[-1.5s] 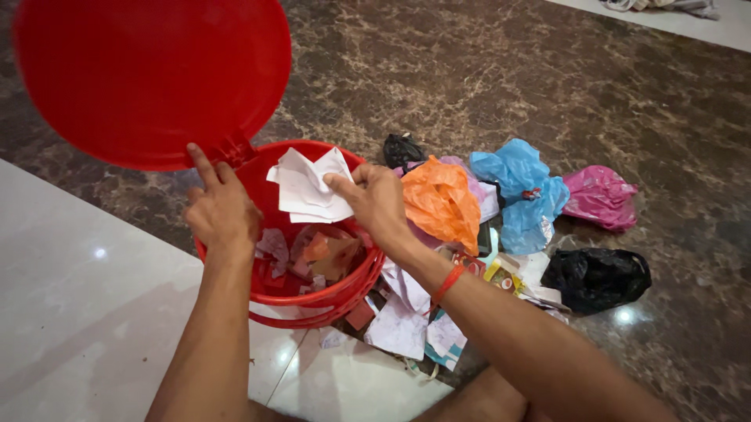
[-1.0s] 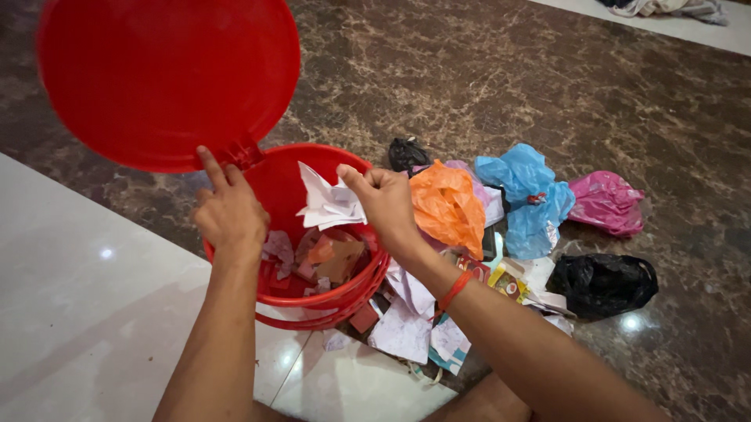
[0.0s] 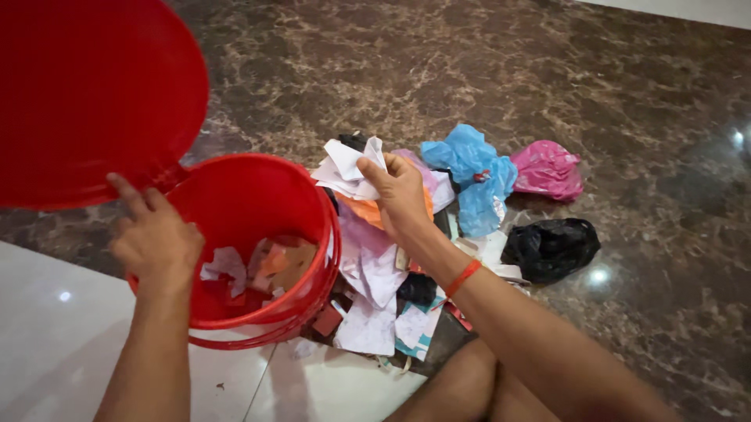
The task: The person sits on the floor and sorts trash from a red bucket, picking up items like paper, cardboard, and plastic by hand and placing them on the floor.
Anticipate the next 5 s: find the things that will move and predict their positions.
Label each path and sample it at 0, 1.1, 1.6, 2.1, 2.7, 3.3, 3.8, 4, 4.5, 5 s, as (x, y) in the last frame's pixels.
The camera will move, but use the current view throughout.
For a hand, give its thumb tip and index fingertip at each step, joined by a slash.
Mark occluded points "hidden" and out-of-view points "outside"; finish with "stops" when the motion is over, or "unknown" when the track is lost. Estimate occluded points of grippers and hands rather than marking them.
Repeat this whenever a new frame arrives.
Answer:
red hinged bucket lid: (76, 94) (78, 92) (90, 108) (114, 134) (77, 104) (79, 98) (95, 100) (94, 98) (96, 91) (112, 88)
folded white paper sheet: (350, 168) (408, 211) (392, 227) (392, 233) (396, 231) (357, 242) (348, 242) stops
left hand: (191, 228)/(145, 191) (196, 226)/(148, 191) (231, 202)/(169, 159) (246, 182)/(168, 143) (236, 191)/(165, 155) (232, 193)/(164, 160) (235, 194)/(166, 161) (234, 193)/(166, 162) (225, 186)/(161, 163) (222, 182)/(163, 167)
right hand: (362, 161)/(362, 158) (409, 220)/(411, 206) (400, 237)/(393, 219) (401, 239)/(398, 227) (415, 247)/(404, 217) (382, 262)/(365, 238) (353, 233)/(357, 216) (306, 202)/(307, 186) (250, 245)/(244, 228) (276, 258)/(273, 253)

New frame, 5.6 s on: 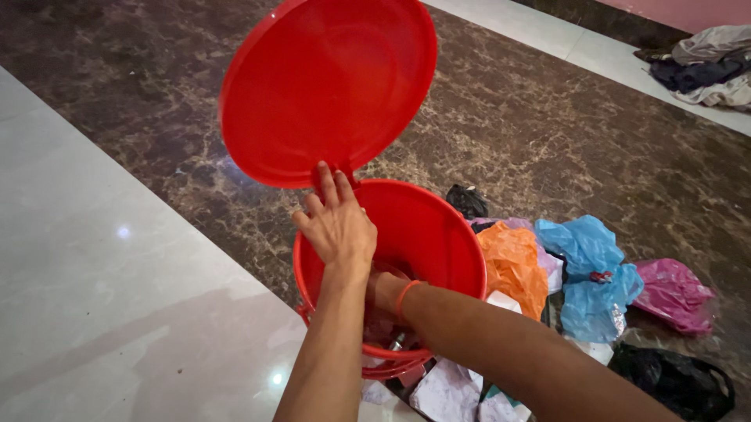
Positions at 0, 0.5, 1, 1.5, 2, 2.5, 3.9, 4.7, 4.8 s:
brown cardboard piece with barcode label: (380, 321) (383, 319) (390, 321) (392, 328) (387, 315) (396, 295) (376, 304) (372, 318) (372, 317)
right hand: (363, 309)/(357, 301) (368, 302)/(362, 295) (375, 289)/(370, 283) (371, 291)/(365, 286) (366, 288)/(359, 284) (368, 244)/(357, 241) (354, 267)/(345, 259) (345, 296)/(331, 289) (346, 289)/(332, 280)

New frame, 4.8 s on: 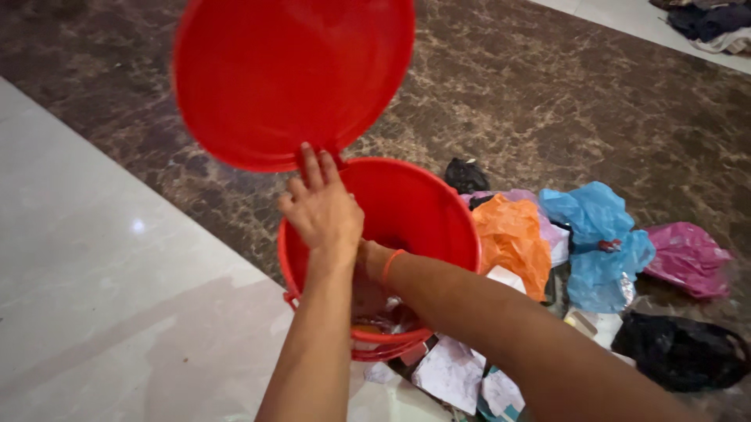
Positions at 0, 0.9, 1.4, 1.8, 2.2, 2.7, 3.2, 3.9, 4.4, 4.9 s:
red hinged bucket lid: (293, 62) (274, 57) (283, 59) (280, 60) (280, 57) (276, 57) (271, 55) (274, 56) (289, 65) (311, 59)
crumpled white paper scrap: hidden hidden hidden (390, 274) (410, 216) (469, 215) (463, 218) (524, 241) hidden hidden
left hand: (346, 199)/(319, 152) (341, 198)/(318, 152) (332, 204)/(322, 151) (332, 203)/(320, 148) (330, 204)/(318, 147) (329, 202)/(316, 148) (329, 201)/(314, 148) (334, 201)/(315, 147) (342, 205)/(318, 150) (342, 205)/(323, 150)
right hand: (346, 272)/(332, 264) (326, 288)/(320, 281) (347, 284)/(332, 276) (400, 247)/(395, 238) (433, 213)/(445, 215) (487, 231)/(496, 204) (483, 244)/(468, 208) (491, 282)/(519, 225) (417, 232)/(412, 215) (387, 286)/(363, 274)

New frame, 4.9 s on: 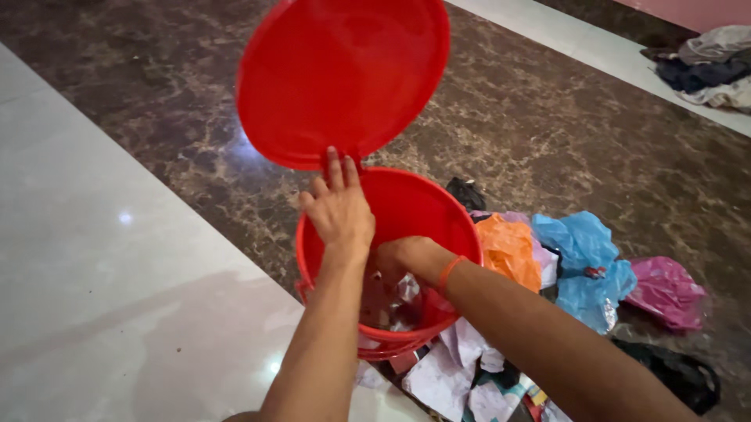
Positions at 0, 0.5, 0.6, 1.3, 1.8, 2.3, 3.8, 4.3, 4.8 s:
red hinged bucket lid: (343, 70) (327, 70) (332, 72) (330, 73) (326, 72) (322, 72) (322, 80) (326, 84) (331, 84)
brown cardboard piece with barcode label: (375, 295) (372, 299) (372, 296) (372, 294) (378, 281) (383, 235) (399, 216) (401, 225) (391, 218)
left hand: (357, 210)/(344, 156) (347, 216)/(334, 161) (345, 208)/(337, 156) (347, 222)/(336, 161) (353, 217)/(339, 160) (360, 213)/(339, 160) (346, 219)/(343, 152) (350, 227)/(361, 160) (354, 218)/(360, 202)
right hand: (391, 292)/(367, 279) (397, 309)/(379, 297) (393, 298)/(373, 290) (375, 279)/(368, 282) (375, 232)/(361, 227) (391, 203)/(387, 190) (423, 172)/(406, 163) (397, 185)/(402, 169) (392, 186)/(389, 168)

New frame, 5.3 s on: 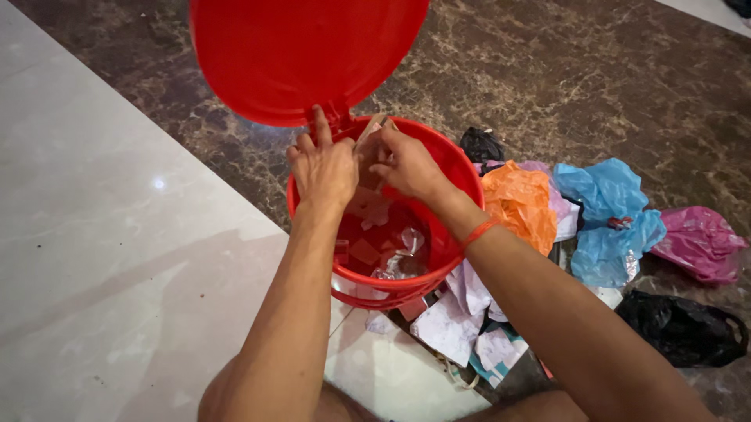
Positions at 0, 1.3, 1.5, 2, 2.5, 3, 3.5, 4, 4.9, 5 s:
red hinged bucket lid: (309, 29) (315, 19) (319, 23) (318, 23) (326, 25) (330, 31) (332, 35) (347, 48) (365, 76) (361, 78)
brown cardboard piece with barcode label: (371, 164) (377, 171) (378, 173) (387, 154) (390, 151) (380, 164) (371, 160) (375, 162) (374, 186) (369, 189)
left hand: (354, 160)/(346, 152) (364, 182)/(353, 128) (366, 182)/(358, 134) (379, 181)/(356, 145) (382, 158)/(349, 134) (368, 164)/(347, 163) (355, 162)/(345, 142) (363, 148)/(349, 148) (352, 149)/(343, 146) (353, 145)/(344, 146)
right hand: (374, 172)/(372, 142) (402, 141)/(381, 118) (404, 143)/(389, 131) (428, 126)/(416, 112) (434, 117)/(424, 109) (410, 130)/(404, 127) (375, 163)/(367, 152) (384, 147)/(381, 136) (375, 167)/(372, 155) (367, 164)/(364, 153)

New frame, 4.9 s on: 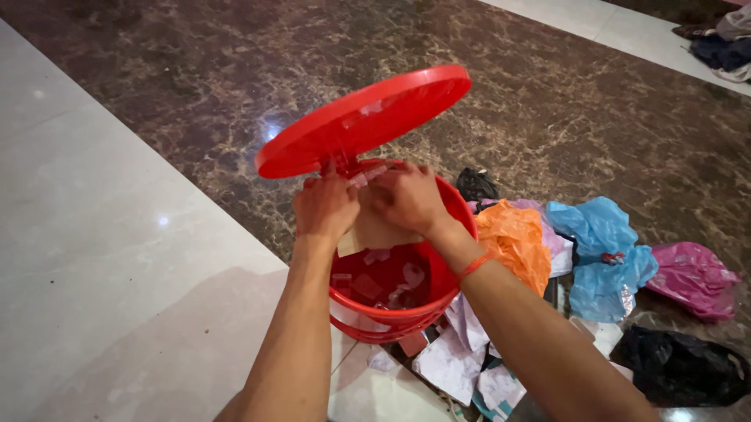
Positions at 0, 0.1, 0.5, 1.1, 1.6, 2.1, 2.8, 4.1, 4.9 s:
red hinged bucket lid: (364, 121) (360, 122) (362, 123) (361, 115) (327, 79) (323, 77) (318, 81) (307, 84) (289, 74)
brown cardboard piece with barcode label: (373, 220) (369, 223) (367, 221) (367, 222) (367, 216) (397, 195) (381, 192) (438, 176) (559, 241)
left hand: (352, 186)/(344, 183) (354, 182)/(345, 183) (355, 180)/(335, 170) (354, 184)/(334, 172) (341, 168)/(335, 176) (336, 181)/(328, 160) (333, 194)/(328, 160) (328, 207)/(323, 164) (316, 197)/(313, 159)
right hand: (374, 202)/(371, 191) (366, 200)/(364, 190) (368, 198)/(363, 194) (377, 206)/(369, 201) (382, 186)/(379, 182) (412, 166)/(403, 159) (408, 170)/(413, 170) (470, 166)/(480, 149) (528, 262)/(531, 229)

